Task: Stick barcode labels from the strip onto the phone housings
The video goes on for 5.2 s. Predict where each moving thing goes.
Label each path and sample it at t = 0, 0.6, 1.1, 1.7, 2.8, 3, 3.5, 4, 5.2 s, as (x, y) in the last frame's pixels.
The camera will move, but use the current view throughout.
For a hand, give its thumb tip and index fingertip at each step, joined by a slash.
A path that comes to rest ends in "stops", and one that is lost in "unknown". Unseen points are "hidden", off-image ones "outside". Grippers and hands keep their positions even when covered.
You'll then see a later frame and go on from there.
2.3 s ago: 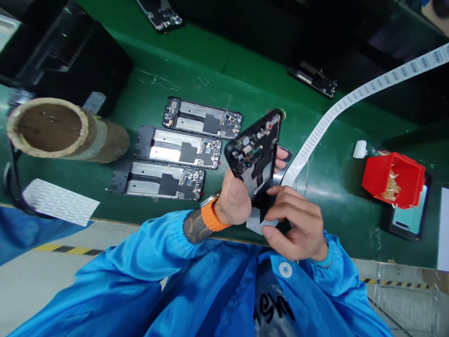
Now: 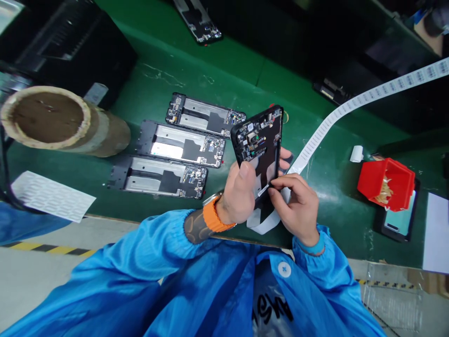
black phone housing: (258, 154) (265, 154) (257, 159) (256, 157) (256, 152) (257, 152) (231, 149) hidden (226, 142)
small barcode label: (263, 190) (261, 193) (262, 193) (272, 191) (298, 177) (298, 177) (254, 202) (241, 210) (237, 203)
left hand: (241, 158)/(285, 158) (248, 159)/(287, 161) (245, 132)/(289, 159) (246, 125)/(282, 140) (246, 120)/(274, 118) (248, 120)/(276, 121) (251, 136)/(271, 134) unknown
right hand: (272, 189)/(269, 187) (271, 187)/(269, 194) (273, 189)/(273, 198) (281, 192)/(285, 200) (306, 174)/(311, 174) (305, 176)/(312, 175) (261, 194)/(267, 197) (247, 204)/(253, 205) (243, 193)/(259, 175)

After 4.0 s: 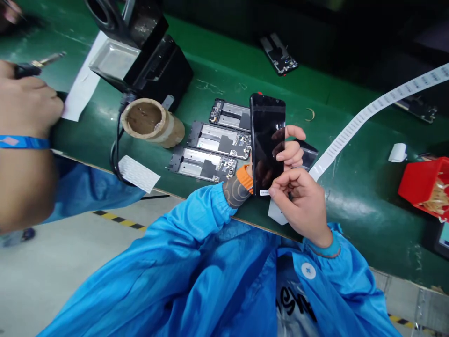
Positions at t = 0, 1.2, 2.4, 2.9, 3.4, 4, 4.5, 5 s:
black phone housing: hidden (252, 141) outside outside stops
black phone housing: (415, 107) (415, 107) (415, 107) (415, 107) outside (341, 128) (330, 127) (330, 127)
black phone housing: (279, 53) (279, 53) (279, 53) (279, 53) (279, 53) (279, 53) (308, 82) hidden
right hand: (271, 188)/(276, 189) (267, 178)/(282, 165) unknown

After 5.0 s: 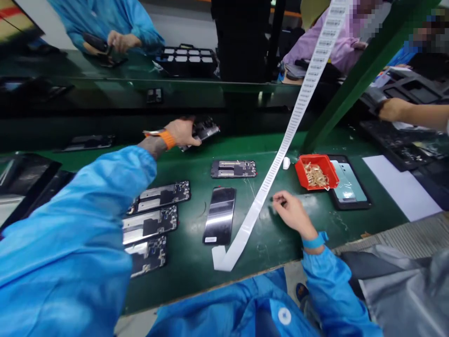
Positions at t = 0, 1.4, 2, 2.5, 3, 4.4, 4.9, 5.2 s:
black phone housing: hidden (209, 195) (206, 188) (211, 193) (214, 191) (236, 211) (200, 102) (198, 98)
white barcode label strip: (288, 140) (262, 144) (262, 145) (272, 147) stops
small barcode label: hidden hidden (256, 188) (199, 228) (198, 229) hidden hidden hidden
right hand: (273, 202)/(271, 200) (264, 193)/(259, 189) (263, 193)/(261, 194) (200, 225)/(199, 224) (199, 223)/(202, 224) (234, 195)/(235, 188) (268, 175)/(268, 170) (268, 175)/(267, 170)

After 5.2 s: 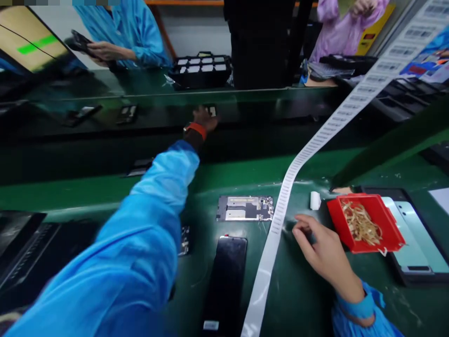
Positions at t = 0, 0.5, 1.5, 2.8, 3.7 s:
black phone housing: (245, 209) (247, 201) (213, 242) (231, 221) (227, 217)
black phone housing: (210, 112) (194, 116) stops
white barcode label strip: (295, 167) (298, 166) (266, 169) (282, 170) (282, 170)
left hand: (234, 131)/(230, 126) (248, 222)/(249, 195) (160, 253)/(202, 255) (167, 252)/(210, 247) (164, 258)/(180, 257)
right hand: (296, 231)/(294, 220) (285, 233)/(282, 224) (282, 240)/(277, 233) (192, 329)/(197, 329) (212, 296)/(214, 271)

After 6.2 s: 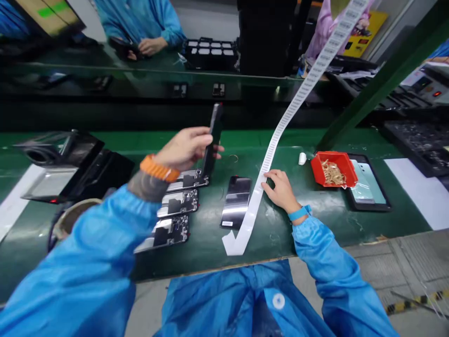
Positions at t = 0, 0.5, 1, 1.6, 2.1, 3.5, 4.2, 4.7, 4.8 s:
black phone housing: (213, 140) (215, 179) (217, 180) (223, 177) (228, 181) (236, 187) (218, 124) (209, 89) (209, 89)
white barcode label strip: (278, 134) (274, 137) (263, 140) (271, 138) (271, 138) (271, 138) (271, 138) (271, 138) (268, 134)
left hand: (215, 139)/(218, 138) (198, 173)/(220, 168) (196, 174)/(216, 169) (199, 174)/(221, 171) (204, 176)/(226, 175) (192, 173)/(199, 173) unknown
right hand: (264, 181)/(263, 175) (265, 173)/(262, 171) (265, 175)/(263, 174) (215, 209)/(214, 206) (215, 210)/(217, 209) (238, 188)/(236, 179) (269, 173)/(267, 171) (266, 176)/(263, 174) (262, 180)/(259, 173)

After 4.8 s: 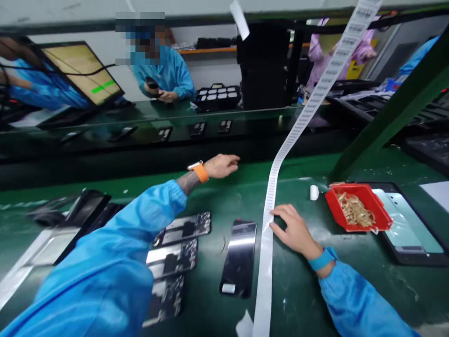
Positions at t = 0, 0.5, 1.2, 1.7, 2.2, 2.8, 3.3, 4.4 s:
white barcode label strip: (276, 165) (270, 164) (282, 165) (271, 171) stops
left hand: (242, 168)/(243, 161) (263, 254)/(262, 226) (266, 224)/(269, 203) (274, 230)/(271, 206) (275, 232)/(269, 207) (275, 230)/(270, 209) (274, 233)/(269, 207) (273, 236)/(270, 208)
right hand: (272, 226)/(269, 217) (273, 228)/(271, 209) (275, 217)/(271, 205) (273, 216)/(269, 214) (271, 217)/(268, 213) (271, 217)/(268, 211) (272, 217)/(266, 213) (269, 216)/(267, 215)

